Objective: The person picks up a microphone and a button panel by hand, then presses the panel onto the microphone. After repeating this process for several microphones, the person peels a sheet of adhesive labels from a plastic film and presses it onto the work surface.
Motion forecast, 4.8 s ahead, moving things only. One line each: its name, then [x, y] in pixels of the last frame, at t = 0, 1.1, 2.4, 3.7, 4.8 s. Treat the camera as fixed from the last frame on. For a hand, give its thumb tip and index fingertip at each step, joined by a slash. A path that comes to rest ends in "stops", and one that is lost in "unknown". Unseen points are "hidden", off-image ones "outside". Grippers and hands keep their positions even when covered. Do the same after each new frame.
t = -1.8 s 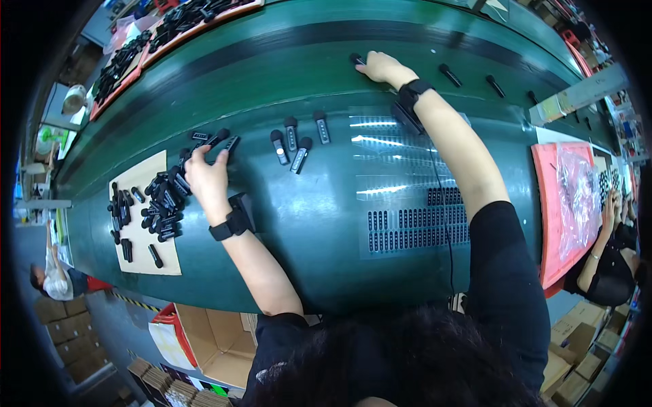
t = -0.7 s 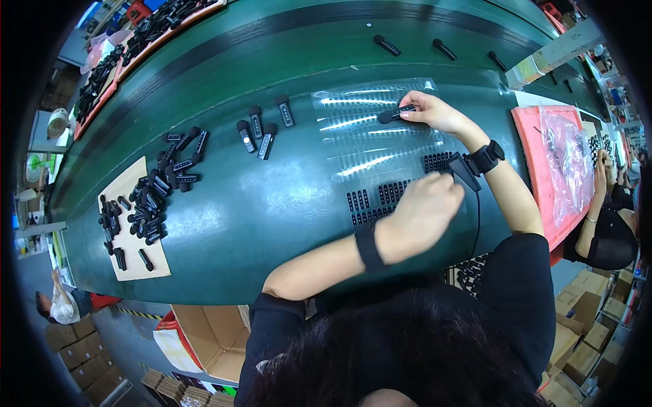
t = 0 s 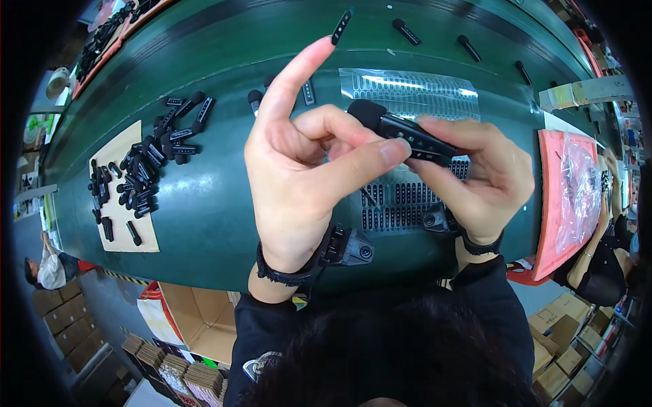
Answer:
black mini microphone: [401, 131] [405, 137] hidden [202, 110] [202, 110]
black mini microphone: [406, 32] [406, 32] [317, 18] [355, 129] [189, 102]
black mini microphone: [469, 48] [469, 48] [469, 48] [469, 48] [315, 27]
black button panel strip: [420, 154] [433, 147] hidden hidden hidden
black button panel strip: [341, 26] [395, 41] hidden [382, 139] hidden
black button panel strip: [369, 196] [366, 198] [219, 141] hidden hidden
left hand: [384, 146]/[330, 51] [408, 144]/[385, 58] [215, 95]/[208, 100] [344, 131]/[318, 150] [192, 103]/[187, 96]
right hand: [416, 161]/[430, 122] [425, 160]/[434, 121] [318, 26]/[332, 13] [367, 152]/[371, 111] [314, 31]/[329, 20]

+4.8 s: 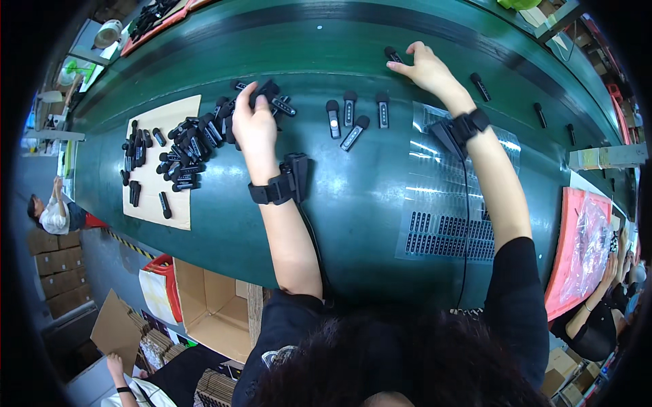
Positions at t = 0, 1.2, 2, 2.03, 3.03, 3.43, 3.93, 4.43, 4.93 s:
black mini microphone: [394, 57] [429, 146] [427, 147] [422, 139] [260, 94] hidden hidden hidden hidden
black mini microphone: [480, 86] [480, 86] [480, 86] [480, 86] [399, 54] [417, 143] [429, 162] [420, 154] [423, 134]
black button panel strip: hidden hidden hidden hidden hidden [432, 154] [441, 168] hidden hidden
left hand: [266, 95]/[261, 87] [415, 158]/[378, 115] [423, 163]/[426, 142] [422, 152]/[422, 134] [260, 106]/[245, 88] [407, 156]/[384, 126] [413, 166]/[386, 136] [409, 138]/[407, 114] [421, 137]/[418, 122]
right hand: [391, 60]/[405, 53] [433, 173]/[450, 143] [445, 171]/[459, 147] [443, 163]/[455, 140] [399, 66]/[415, 62] [428, 154]/[433, 124] [435, 181]/[446, 148] [438, 178]/[449, 146] [445, 153]/[446, 128]

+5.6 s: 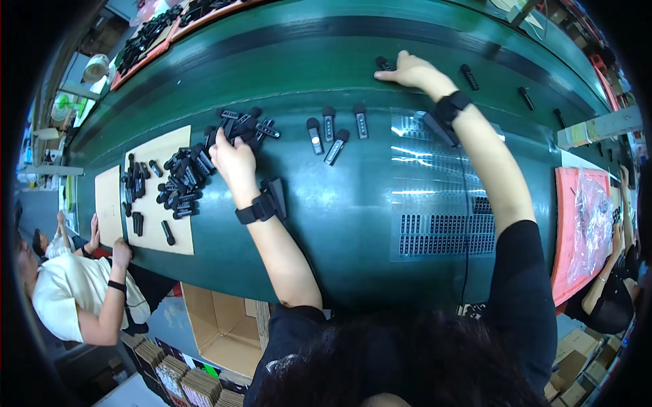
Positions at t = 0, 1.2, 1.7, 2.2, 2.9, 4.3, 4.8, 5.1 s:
black mini microphone: [386, 65] [475, 155] [443, 165] [442, 182] [451, 179] hidden hidden hidden
black mini microphone: [469, 76] [469, 76] [469, 76] [469, 76] [469, 76] [370, 49] [393, 153] [398, 161]
black button panel strip: hidden hidden [450, 200] [454, 194] [466, 188] hidden hidden hidden
black button panel strip: hidden hidden [430, 111] [416, 89] hidden hidden [404, 165] [407, 169]
left hand: [237, 136]/[220, 128] [502, 229]/[504, 228] [423, 199]/[400, 119] [423, 189]/[390, 104] [425, 176]/[404, 101] [277, 114]/[267, 114] [386, 163]/[362, 172] [377, 165]/[358, 179]
right hand: [381, 71]/[402, 63] [480, 161]/[481, 162] [446, 183]/[453, 151] [444, 203]/[453, 163] [450, 196]/[456, 161] [376, 62]/[385, 53] [411, 176]/[419, 145] [415, 181]/[425, 153]

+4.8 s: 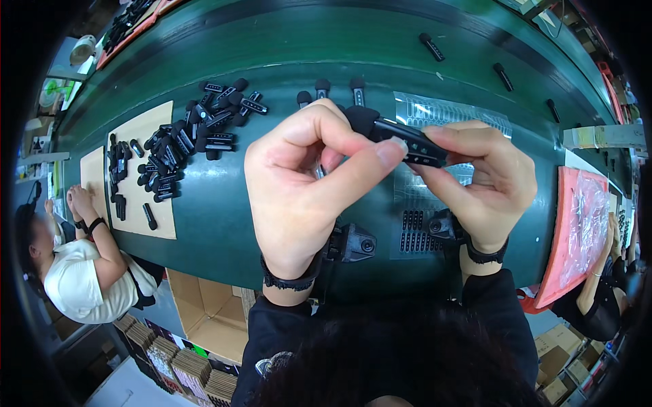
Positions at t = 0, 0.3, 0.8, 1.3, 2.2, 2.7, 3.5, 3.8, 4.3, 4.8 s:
black mini microphone: [397, 136] [402, 146] [407, 148] [392, 107] hidden hidden hidden hidden hidden hidden
black mini microphone: [431, 47] [431, 47] [431, 47] [431, 47] [362, 21] [382, 136] [394, 144] [386, 147] [402, 133] [358, 104]
black button panel strip: [418, 157] [420, 161] [431, 165] hidden hidden hidden hidden hidden hidden hidden
black button panel strip: hidden hidden hidden hidden hidden [399, 150] [409, 154] [410, 155] [440, 148] hidden
left hand: [394, 152]/[364, 162] [382, 152]/[359, 171] [392, 145]/[367, 157] [379, 108]/[375, 95] [197, 114]/[177, 100] [372, 151]/[346, 119] [379, 151]/[348, 125] [377, 156]/[350, 130] [374, 125]/[372, 101] [369, 104]/[358, 92]
right hand: [420, 167]/[434, 132] [425, 174]/[442, 144] [428, 176]/[447, 147] [410, 127]/[410, 95] [374, 34]/[382, 28] [394, 156]/[405, 120] [407, 168]/[423, 129] [406, 168]/[422, 131] [428, 159]/[447, 124] [399, 104]/[394, 83]

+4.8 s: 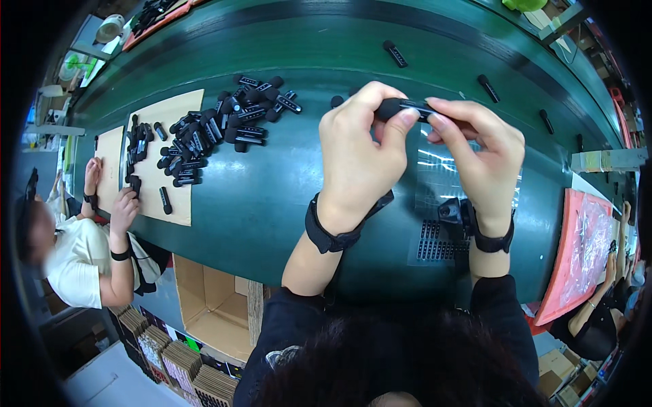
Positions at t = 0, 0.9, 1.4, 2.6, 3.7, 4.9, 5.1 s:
black mini microphone: [394, 53] [385, 64] [415, 137] [430, 141] [231, 63] stops
black mini microphone: [488, 88] [488, 88] [488, 88] [488, 88] [467, 79] [490, 153] [476, 152]
black button panel strip: hidden [286, 139] [428, 151] [448, 148] hidden hidden hidden
black button panel strip: hidden hidden hidden hidden hidden [502, 185] [492, 174]
black button panel strip: hidden hidden hidden hidden hidden [508, 194] [496, 185]
left hand: [409, 113]/[400, 102] [277, 110]/[244, 70] [396, 160]/[370, 90] [419, 150]/[422, 127] [435, 116]/[429, 101] [486, 196]/[484, 120] [469, 180]/[448, 87]
right hand: [436, 117]/[434, 97] [396, 78]/[394, 58] [421, 159]/[430, 126] [441, 158]/[443, 127] [474, 92]/[478, 92] [496, 174]/[504, 146] [482, 175]/[492, 144]

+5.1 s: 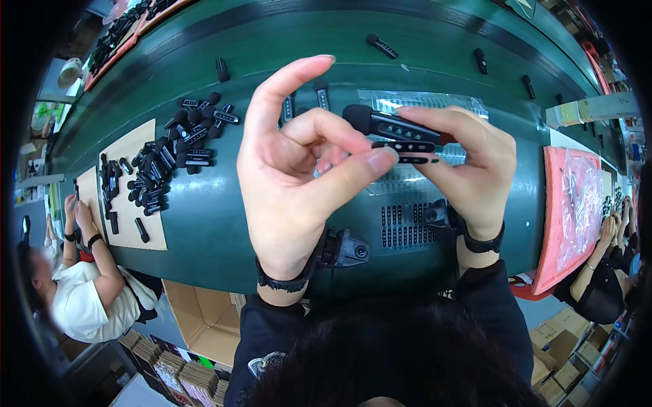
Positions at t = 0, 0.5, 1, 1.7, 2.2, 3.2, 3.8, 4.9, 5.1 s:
black mini microphone: [392, 125] [393, 128] [403, 145] [401, 152] [419, 147] hidden hidden hidden hidden
black mini microphone: [382, 46] [382, 46] [382, 46] [382, 46] [382, 46] [382, 46] [238, 50] [319, 118] [323, 121]
black mini microphone: [481, 61] [481, 61] [481, 61] [481, 61] [481, 61] [321, 47] [307, 33] stops
black button panel strip: [402, 147] [408, 152] [414, 160] [427, 175] [446, 158] hidden hidden hidden hidden
black button panel strip: [411, 160] [406, 166] [405, 174] [416, 189] hidden hidden [239, 118] [361, 135] [365, 136]
left hand: [372, 161]/[325, 64] [375, 157]/[367, 137] [373, 159]/[368, 145] [391, 171]/[385, 158] [403, 163]/[403, 133] [284, 93]/[266, 76] [228, 117]/[203, 89] [321, 133]/[298, 64] [326, 131]/[302, 64]
right hand: [410, 150]/[407, 112] [417, 158]/[413, 119] [422, 179]/[419, 133] [429, 183]/[432, 144] [437, 173]/[439, 130] [353, 42]/[341, 41] [255, 62]/[266, 42] [367, 144]/[378, 117] [373, 147]/[382, 120]

